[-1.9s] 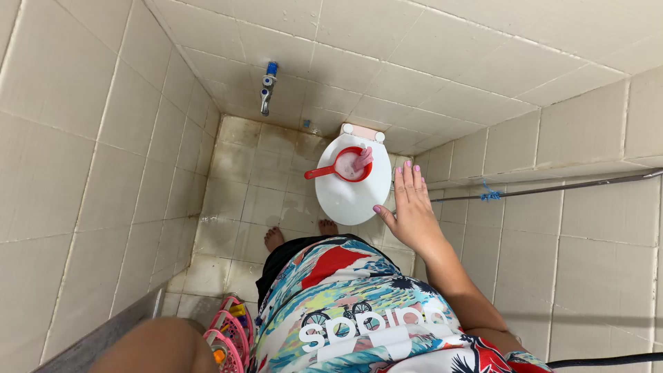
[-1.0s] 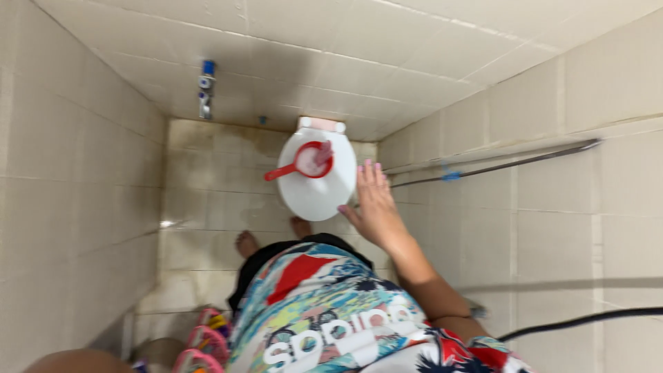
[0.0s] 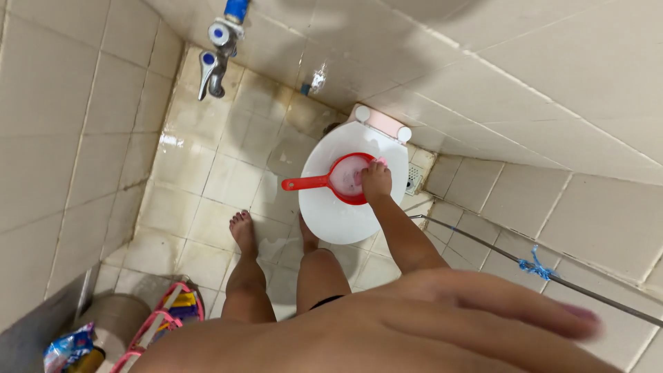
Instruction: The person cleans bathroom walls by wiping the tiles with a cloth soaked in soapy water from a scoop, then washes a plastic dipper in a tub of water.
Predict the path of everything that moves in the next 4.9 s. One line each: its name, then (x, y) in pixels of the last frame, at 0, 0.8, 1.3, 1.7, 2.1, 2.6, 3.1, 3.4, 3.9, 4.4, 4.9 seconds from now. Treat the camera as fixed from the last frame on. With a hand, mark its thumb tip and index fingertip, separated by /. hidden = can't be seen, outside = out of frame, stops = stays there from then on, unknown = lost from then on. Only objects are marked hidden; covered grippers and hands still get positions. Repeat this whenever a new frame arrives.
pink cloth: (373, 168) (355, 175) (368, 179) (367, 175) (369, 179) (238, 243) hidden hidden hidden hidden hidden
left hand: (492, 347)/(392, 221) (385, 328)/(414, 259) (250, 261)/(240, 243) (249, 255)/(237, 239) (241, 262)/(231, 243) outside unknown
right hand: (366, 179)/(366, 169) (354, 184)/(357, 177) (371, 179)/(371, 166) (365, 174)/(367, 171) (365, 177)/(370, 174) (229, 223)/(234, 220) unknown

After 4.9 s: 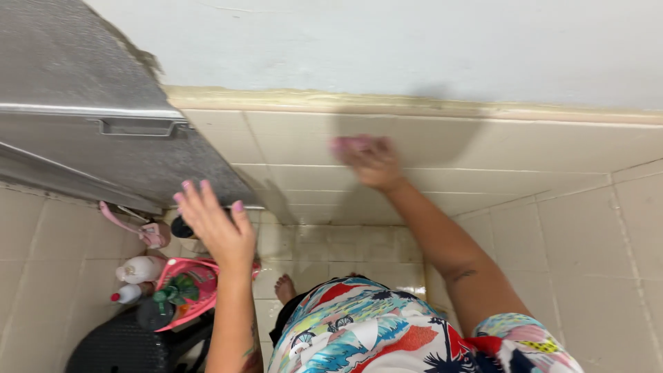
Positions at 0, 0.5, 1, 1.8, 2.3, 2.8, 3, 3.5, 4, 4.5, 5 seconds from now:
pink cloth: (354, 145) (266, 183) (275, 221) (287, 220) (295, 224) (308, 117) (238, 109) (292, 100) (282, 120) (332, 140) (375, 158)
left hand: (243, 201)/(210, 182) (241, 195)/(236, 180) (260, 202)/(266, 198) (265, 205)/(273, 206) (267, 202)/(272, 194) (197, 187)/(199, 171) (185, 184)/(190, 167) (169, 192)/(172, 175) (177, 207)/(179, 193) (222, 197)/(217, 177) (324, 185)/(318, 162)
right hand: (352, 150)/(337, 141) (272, 189)/(266, 184) (292, 223)/(291, 215) (300, 242)/(296, 214) (312, 233)/(307, 225) (284, 147)/(290, 127) (219, 136)/(209, 118) (258, 134)/(260, 112) (261, 152)/(251, 135) (314, 149)/(319, 134) (364, 158)/(371, 146)

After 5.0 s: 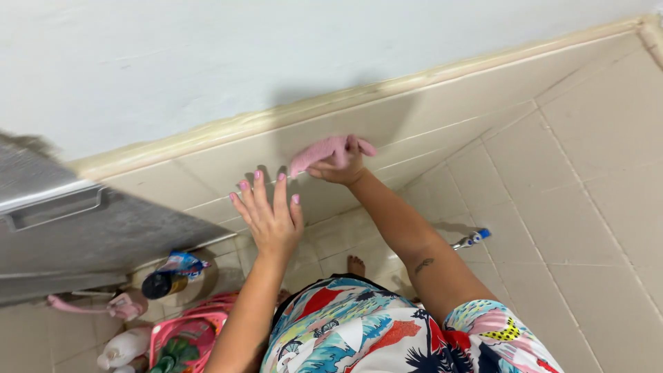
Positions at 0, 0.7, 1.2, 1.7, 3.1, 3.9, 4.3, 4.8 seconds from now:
pink cloth: (329, 151) (501, 88) (553, 72) (566, 69) (429, 261) (434, 256) (429, 250) (433, 248)
chrome tap lever with blue dot: (463, 243) (463, 243) (463, 243) (463, 243) (461, 249) (456, 256) stops
left hand: (291, 198)/(276, 178) (390, 153)/(383, 131) (402, 136)/(404, 115) (419, 136)/(423, 114) (450, 272)/(449, 251) (438, 254)/(440, 251) (426, 252)/(430, 248) (428, 254)/(432, 252)
right hand: (319, 155)/(322, 141) (454, 101)/(470, 91) (508, 87)/(538, 77) (529, 82)/(561, 72) (445, 272)/(437, 264) (436, 255)/(432, 254) (430, 252)/(423, 251) (438, 249)/(431, 246)

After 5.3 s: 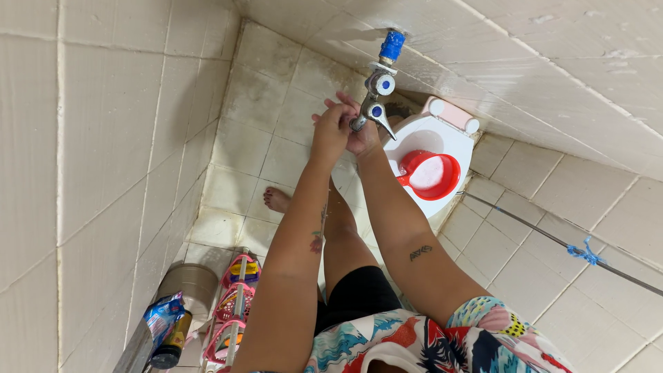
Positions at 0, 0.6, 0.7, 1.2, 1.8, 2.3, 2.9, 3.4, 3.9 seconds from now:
pink cloth: (344, 117) (322, 167) (317, 178) (287, 248) outside hidden hidden hidden outside
left hand: (347, 119)/(351, 112) (390, 136)/(379, 132) (370, 139)/(367, 137) (261, 257)/(251, 243) outside unknown
right hand: (354, 92)/(342, 107) (348, 113)/(341, 105) (331, 130)/(329, 112) (299, 246)/(296, 224) (206, 325)/(181, 296) unknown

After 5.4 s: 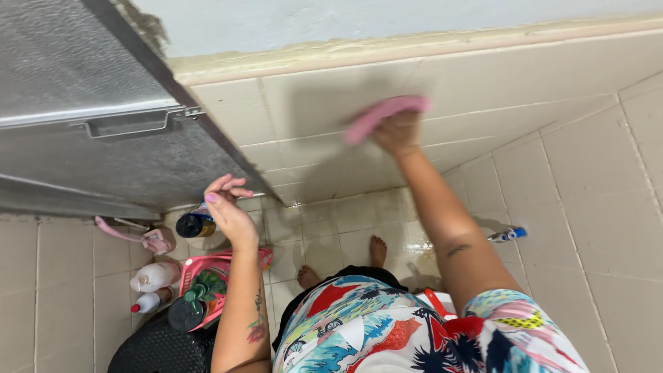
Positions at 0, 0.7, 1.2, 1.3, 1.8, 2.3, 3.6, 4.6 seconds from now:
pink cloth: (383, 114) (435, 96) (485, 96) (549, 78) (623, 72) (542, 128) outside outside
left hand: (209, 197)/(227, 178) (285, 157)/(300, 145) (391, 139)/(398, 135) (411, 136)/(415, 134) (457, 126)/(457, 126) (509, 123)/(511, 127) (632, 200)/(632, 218) outside
right hand: (372, 123)/(374, 115) (406, 109)/(417, 90) (463, 95)/(458, 91) (519, 79)/(529, 69) (597, 69)/(580, 68) (561, 127)/(562, 120) outside outside

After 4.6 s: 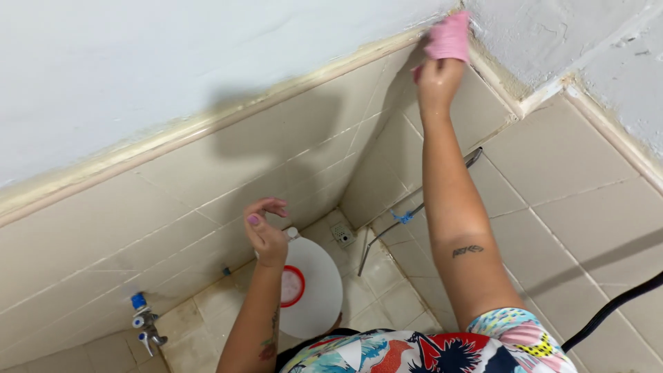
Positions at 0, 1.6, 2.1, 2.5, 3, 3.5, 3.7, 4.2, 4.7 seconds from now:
pink cloth: (449, 38) (357, 124) (365, 113) (222, 197) (165, 190) (77, 216) (107, 269) outside outside
left hand: (253, 216)/(270, 200) (157, 292)/(183, 262) (167, 280)/(194, 252) (141, 315)/(169, 281) outside/(88, 340) outside outside outside outside
right hand: (432, 52)/(436, 32) (340, 130)/(366, 114) (348, 115)/(370, 103) (235, 200)/(216, 201) (168, 220)/(160, 189) (77, 247)/(55, 231) (137, 271)/(105, 276) outside outside

